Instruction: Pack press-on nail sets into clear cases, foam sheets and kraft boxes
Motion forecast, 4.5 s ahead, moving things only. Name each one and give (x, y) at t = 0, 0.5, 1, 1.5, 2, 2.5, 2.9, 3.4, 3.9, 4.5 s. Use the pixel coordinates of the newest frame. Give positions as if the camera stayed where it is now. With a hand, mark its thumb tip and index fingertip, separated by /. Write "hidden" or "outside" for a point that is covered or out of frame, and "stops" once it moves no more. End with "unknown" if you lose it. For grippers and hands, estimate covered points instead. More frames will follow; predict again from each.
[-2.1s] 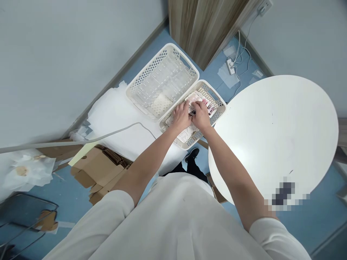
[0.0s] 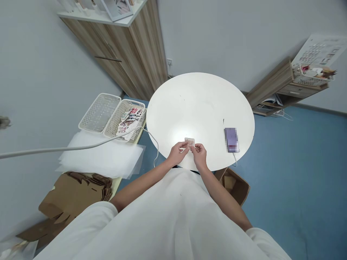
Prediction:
card of pink press-on nails: (190, 142) (183, 143) (182, 145) (191, 143) (197, 143) (201, 141) (201, 143) (201, 143) (198, 140) (189, 139)
left hand: (188, 149)/(189, 144) (182, 143)/(185, 144) (180, 142)/(183, 143) (188, 140)/(190, 140) (199, 146)/(199, 143) (197, 140)/(199, 144) (198, 141)/(199, 143) (197, 141)/(197, 140) (194, 146)/(193, 134) (184, 141)/(182, 133)
right hand: (192, 146)/(193, 147) (182, 150)/(182, 145) (189, 143)/(190, 140) (193, 145)/(194, 143) (197, 147)/(197, 143) (202, 146)/(202, 141) (207, 143)/(208, 139) (206, 144)/(206, 139) (202, 142)/(203, 137) (192, 143)/(196, 136)

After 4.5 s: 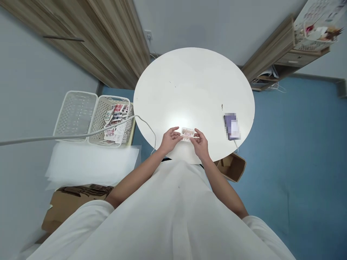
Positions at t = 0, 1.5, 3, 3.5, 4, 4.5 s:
card of pink press-on nails: (188, 134) (169, 131) (145, 117) stops
left hand: (183, 137)/(179, 128) (167, 138)/(163, 127) (146, 132)/(146, 123) (146, 131)/(146, 122) (149, 138)/(147, 130) (146, 156)/(144, 149)
right hand: (192, 138)/(195, 129) (174, 138)/(174, 124) (149, 132)/(151, 125) (150, 131)/(150, 124) (156, 139)/(155, 132) (162, 152)/(158, 150)

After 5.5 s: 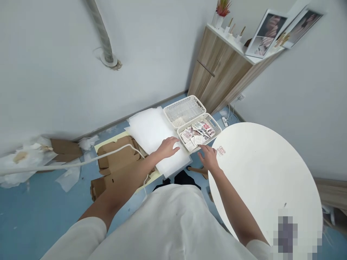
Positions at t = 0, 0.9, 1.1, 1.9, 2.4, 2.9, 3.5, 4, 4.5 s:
clear hinged plastic case: hidden hidden hidden (185, 135) (199, 165) (228, 189) (250, 202) (247, 197) (253, 200)
left hand: (179, 147)/(180, 141) (181, 120)/(185, 114) (181, 120)/(185, 116) (181, 135)/(180, 129) (196, 165)/(195, 160) (229, 187)/(225, 181) (247, 202)/(239, 194) (245, 193)/(241, 189) (255, 196)/(251, 192)
right hand: (200, 152)/(198, 146) (183, 123)/(184, 123) (183, 123)/(184, 123) (189, 139)/(188, 139) (206, 171)/(210, 166) (240, 194)/(238, 188) (261, 205)/(256, 201) (253, 205)/(254, 206) (261, 206)/(260, 205)

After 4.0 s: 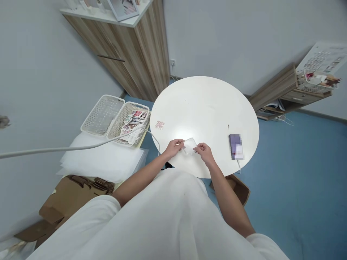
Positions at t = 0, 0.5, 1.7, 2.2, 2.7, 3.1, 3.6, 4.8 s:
clear hinged plastic case: (189, 146) (191, 145) (195, 147) (198, 148) (199, 147) (199, 148) (199, 148) (193, 150)
left hand: (185, 144)/(184, 143) (190, 141)/(189, 140) (193, 155)/(193, 139) (196, 157)/(195, 140) (195, 155)/(195, 140) (196, 156)/(196, 141) (192, 154)/(193, 142) (187, 159)/(186, 152)
right hand: (194, 148)/(198, 148) (196, 146)/(198, 145) (201, 156)/(203, 148) (201, 158)/(203, 146) (202, 157)/(205, 147) (203, 157)/(206, 147) (202, 155)/(205, 146) (197, 158)/(198, 154)

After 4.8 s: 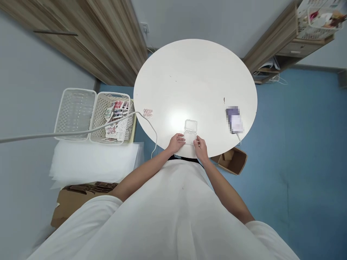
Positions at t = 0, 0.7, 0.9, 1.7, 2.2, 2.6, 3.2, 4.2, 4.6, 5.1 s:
card of pink press-on nails: (147, 113) (147, 113) (147, 113) (147, 113) (147, 113) (147, 113) (148, 113) (184, 128) (194, 128) (193, 127)
clear hinged plastic case: (190, 132) (191, 130) (192, 126) (192, 122) stops
left hand: (185, 143)/(184, 136) (186, 143)/(185, 135) (187, 139)/(186, 131) (188, 136)/(186, 126) (171, 136)/(171, 130) (146, 123)/(143, 112) (146, 119)/(147, 110) (179, 134)/(181, 123) (189, 134)/(189, 124) (189, 132)/(190, 123)
right hand: (195, 141)/(196, 136) (196, 139)/(196, 136) (197, 135)/(196, 132) (197, 133)/(197, 128) (198, 134)/(198, 129) (160, 124)/(160, 116) (154, 120)/(155, 111) (188, 135)/(189, 123) (196, 135)/(197, 124) (196, 133)/(196, 123)

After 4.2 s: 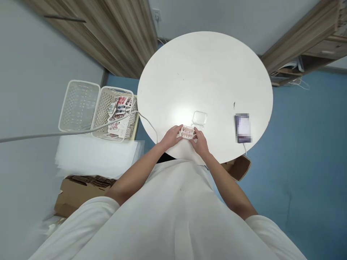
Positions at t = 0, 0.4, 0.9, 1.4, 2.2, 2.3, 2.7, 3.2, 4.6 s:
card of pink press-on nails: (188, 132) (197, 132) (197, 131) (197, 130) (197, 130) (197, 130) (195, 134) (187, 138) (185, 141)
clear hinged plastic case: (198, 123) (198, 123) (198, 123) (199, 124) (199, 123) (199, 124) (197, 128) (188, 132) (185, 140)
left hand: (182, 137)/(184, 126) (192, 138)/(193, 127) (192, 136)/(194, 125) (192, 136)/(193, 123) (192, 132)/(190, 130) (192, 132)/(189, 130) (191, 131)/(188, 133) (180, 137)/(181, 133) (178, 140)/(180, 137)
right hand: (190, 139)/(194, 126) (200, 139)/(202, 128) (199, 137)/(201, 127) (199, 137)/(202, 126) (200, 138)/(201, 129) (200, 138)/(201, 129) (199, 140)/(201, 131) (191, 146)/(197, 134) (194, 143)/(195, 136)

